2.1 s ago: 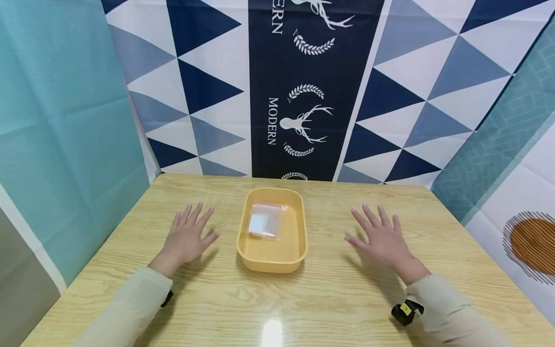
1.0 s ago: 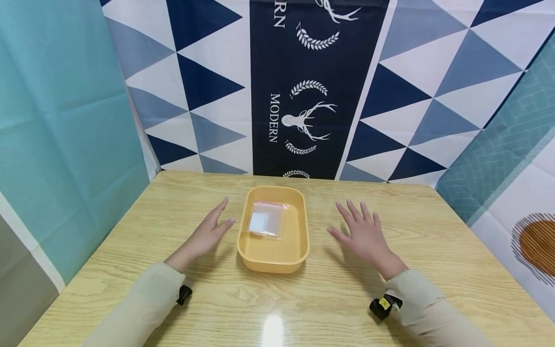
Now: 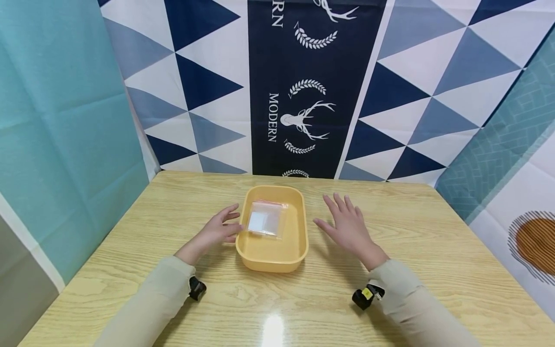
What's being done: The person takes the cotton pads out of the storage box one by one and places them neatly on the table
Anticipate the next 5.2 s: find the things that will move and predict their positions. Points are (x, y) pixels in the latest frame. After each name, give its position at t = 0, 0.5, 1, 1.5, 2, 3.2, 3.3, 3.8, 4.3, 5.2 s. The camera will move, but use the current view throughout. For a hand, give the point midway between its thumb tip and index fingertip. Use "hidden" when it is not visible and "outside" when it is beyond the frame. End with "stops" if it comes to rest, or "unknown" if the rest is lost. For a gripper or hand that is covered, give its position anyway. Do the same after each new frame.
right hand: (329, 207) (322, 202) (312, 199) (302, 193) (293, 188) (278, 183) (276, 184) (266, 204) (265, 220) (270, 212)

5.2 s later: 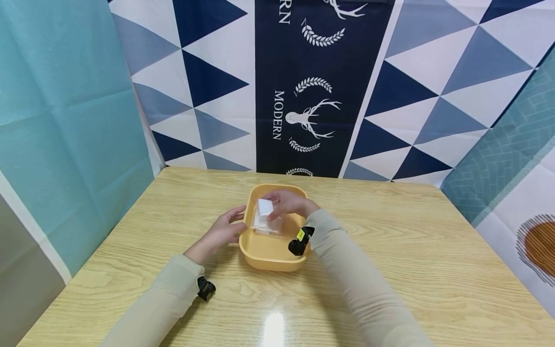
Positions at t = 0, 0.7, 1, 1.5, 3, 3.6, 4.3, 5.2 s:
cotton pad in clear zip bag: (267, 207) (277, 198) (280, 199) (297, 202) (331, 211) (330, 222) (334, 230) (341, 225)
right hand: (274, 210) (282, 200) (286, 200) (299, 202) (334, 212) (332, 223) (332, 230) (331, 205)

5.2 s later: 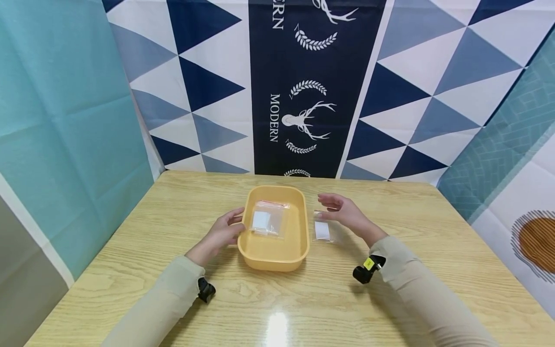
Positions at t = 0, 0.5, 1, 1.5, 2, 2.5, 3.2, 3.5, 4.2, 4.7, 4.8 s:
cotton pad in clear zip bag: (265, 220) (265, 220) (265, 220) (265, 220) (265, 220) (265, 220) (265, 220) (262, 219) (263, 218) (264, 209) (264, 208)
right hand: (327, 205) (316, 196) (300, 188) (288, 186) (278, 185) (272, 192) (268, 211) (268, 217) (270, 220) (271, 211) (271, 210)

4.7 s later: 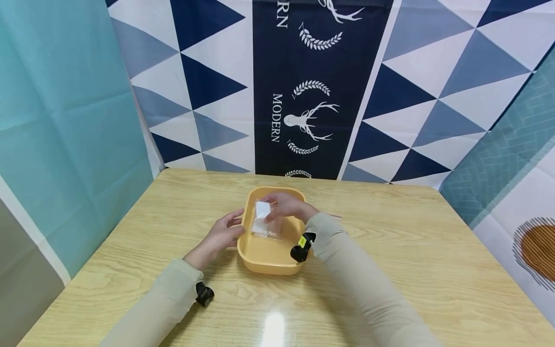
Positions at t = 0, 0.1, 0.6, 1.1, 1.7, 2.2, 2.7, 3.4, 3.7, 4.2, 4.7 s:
cotton pad in clear zip bag: (265, 210) (265, 209) (271, 205) (283, 208) (306, 222) (332, 227) (353, 230) (361, 228) (359, 230) (359, 233) (358, 236)
right hand: (272, 212) (272, 211) (277, 207) (289, 208) (311, 223) (338, 229) (360, 231) (367, 228) (365, 230) (365, 234) (365, 237)

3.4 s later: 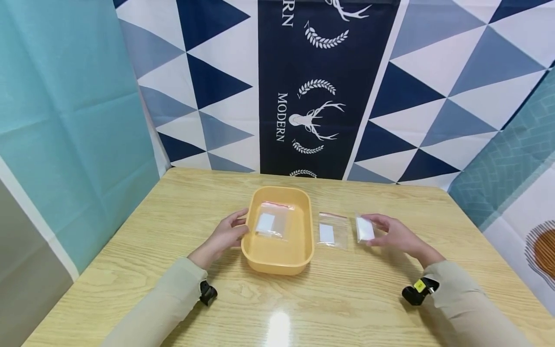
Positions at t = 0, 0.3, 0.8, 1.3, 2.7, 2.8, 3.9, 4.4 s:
right hand: (373, 229) (371, 231) (370, 235) (370, 238) (362, 209) (360, 209) (330, 194) (319, 187)

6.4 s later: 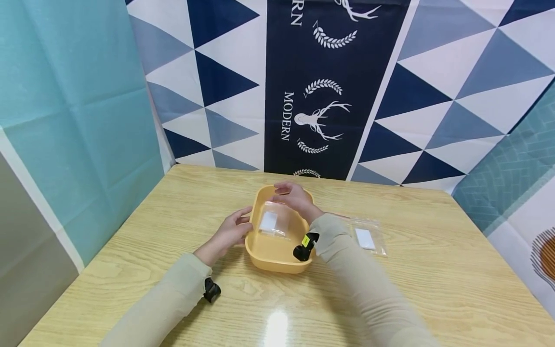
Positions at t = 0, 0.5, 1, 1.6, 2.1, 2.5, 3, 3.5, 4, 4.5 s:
cotton pad in clear zip bag: (273, 221) (273, 221) (273, 221) (271, 221) (274, 213) (279, 204) (287, 195) (299, 197) (314, 202) (334, 211)
right hand: (281, 192) (278, 199) (277, 211) (280, 221) (283, 213) (288, 205) (294, 196) (304, 198) (320, 202) (340, 212)

